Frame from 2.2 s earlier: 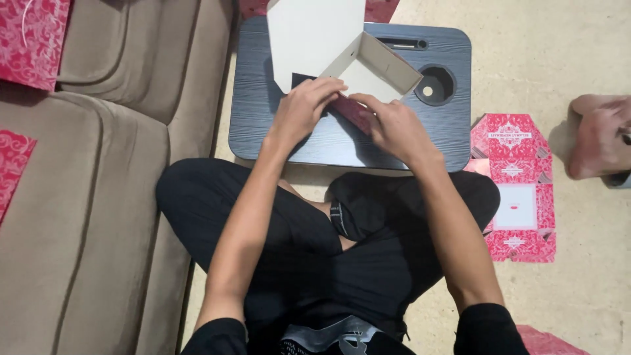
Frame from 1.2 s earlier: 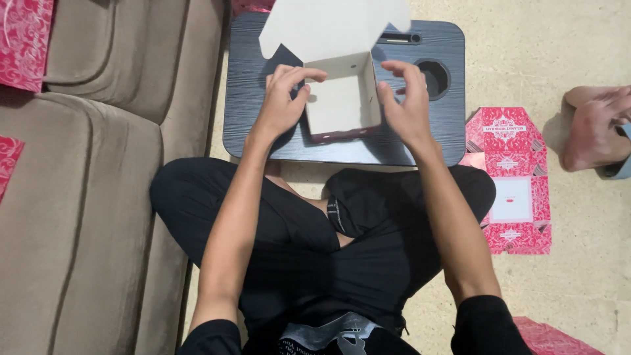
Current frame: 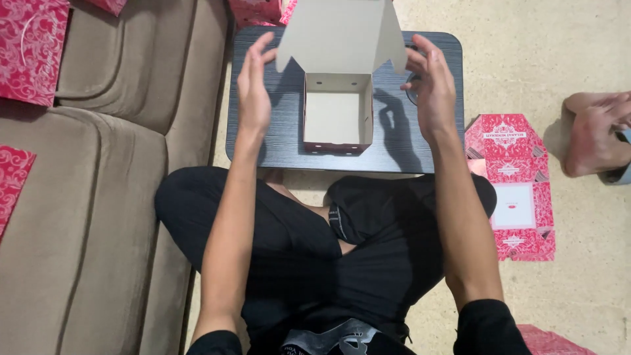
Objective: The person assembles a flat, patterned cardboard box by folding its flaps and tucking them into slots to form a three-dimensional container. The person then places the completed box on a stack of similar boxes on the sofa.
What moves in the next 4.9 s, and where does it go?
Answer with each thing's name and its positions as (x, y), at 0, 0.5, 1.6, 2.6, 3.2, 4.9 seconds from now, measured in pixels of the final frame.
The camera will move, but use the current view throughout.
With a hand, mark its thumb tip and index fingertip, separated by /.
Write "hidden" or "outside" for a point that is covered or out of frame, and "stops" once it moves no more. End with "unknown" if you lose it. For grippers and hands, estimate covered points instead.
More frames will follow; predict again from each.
left hand: (249, 53)/(264, 32) (291, 79)/(294, 62) (296, 108)/(298, 89) (304, 133)/(310, 123) (302, 130)/(297, 103) unknown
right hand: (434, 52)/(417, 34) (402, 76)/(396, 58) (371, 121)/(366, 90) (363, 132)/(363, 114) (367, 127)/(381, 100) (420, 2)/outside

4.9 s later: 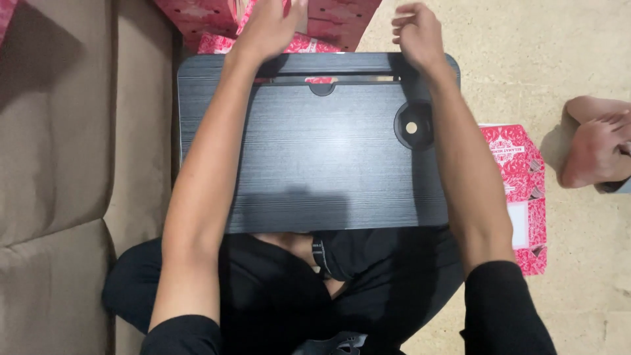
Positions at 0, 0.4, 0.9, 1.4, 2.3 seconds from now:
tall stack of pink patterned boxes: (340, 22) (340, 22) (350, 10) (349, 1) outside
right hand: (410, 18)/(404, 0) (380, 56)/(386, 44) (344, 46)/(352, 43) (348, 27)/(351, 36) outside/(306, 0)

